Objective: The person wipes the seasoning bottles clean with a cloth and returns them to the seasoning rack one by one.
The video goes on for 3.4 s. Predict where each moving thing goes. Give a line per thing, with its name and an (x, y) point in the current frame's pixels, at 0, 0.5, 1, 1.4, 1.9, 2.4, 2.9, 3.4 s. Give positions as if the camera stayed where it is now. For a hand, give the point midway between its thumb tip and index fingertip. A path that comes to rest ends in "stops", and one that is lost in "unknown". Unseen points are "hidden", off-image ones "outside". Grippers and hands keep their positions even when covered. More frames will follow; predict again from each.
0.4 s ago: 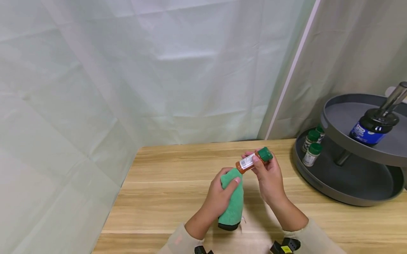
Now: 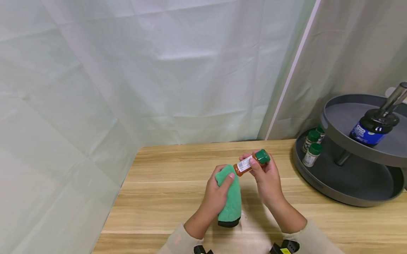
green-capped red seasoning bottle: (251, 162) (249, 165) (252, 162) (251, 163) (246, 166) (247, 165) (255, 159) (277, 157)
green cleaning cloth: (230, 197) (231, 196) (232, 201) (229, 196) (224, 190) (224, 191) (226, 189) (216, 183)
left hand: (227, 171) (227, 171) (232, 176) (226, 172) (220, 167) (219, 168) (216, 165) (203, 159)
right hand: (245, 157) (243, 158) (246, 156) (245, 157) (238, 160) (239, 159) (248, 154) (271, 152)

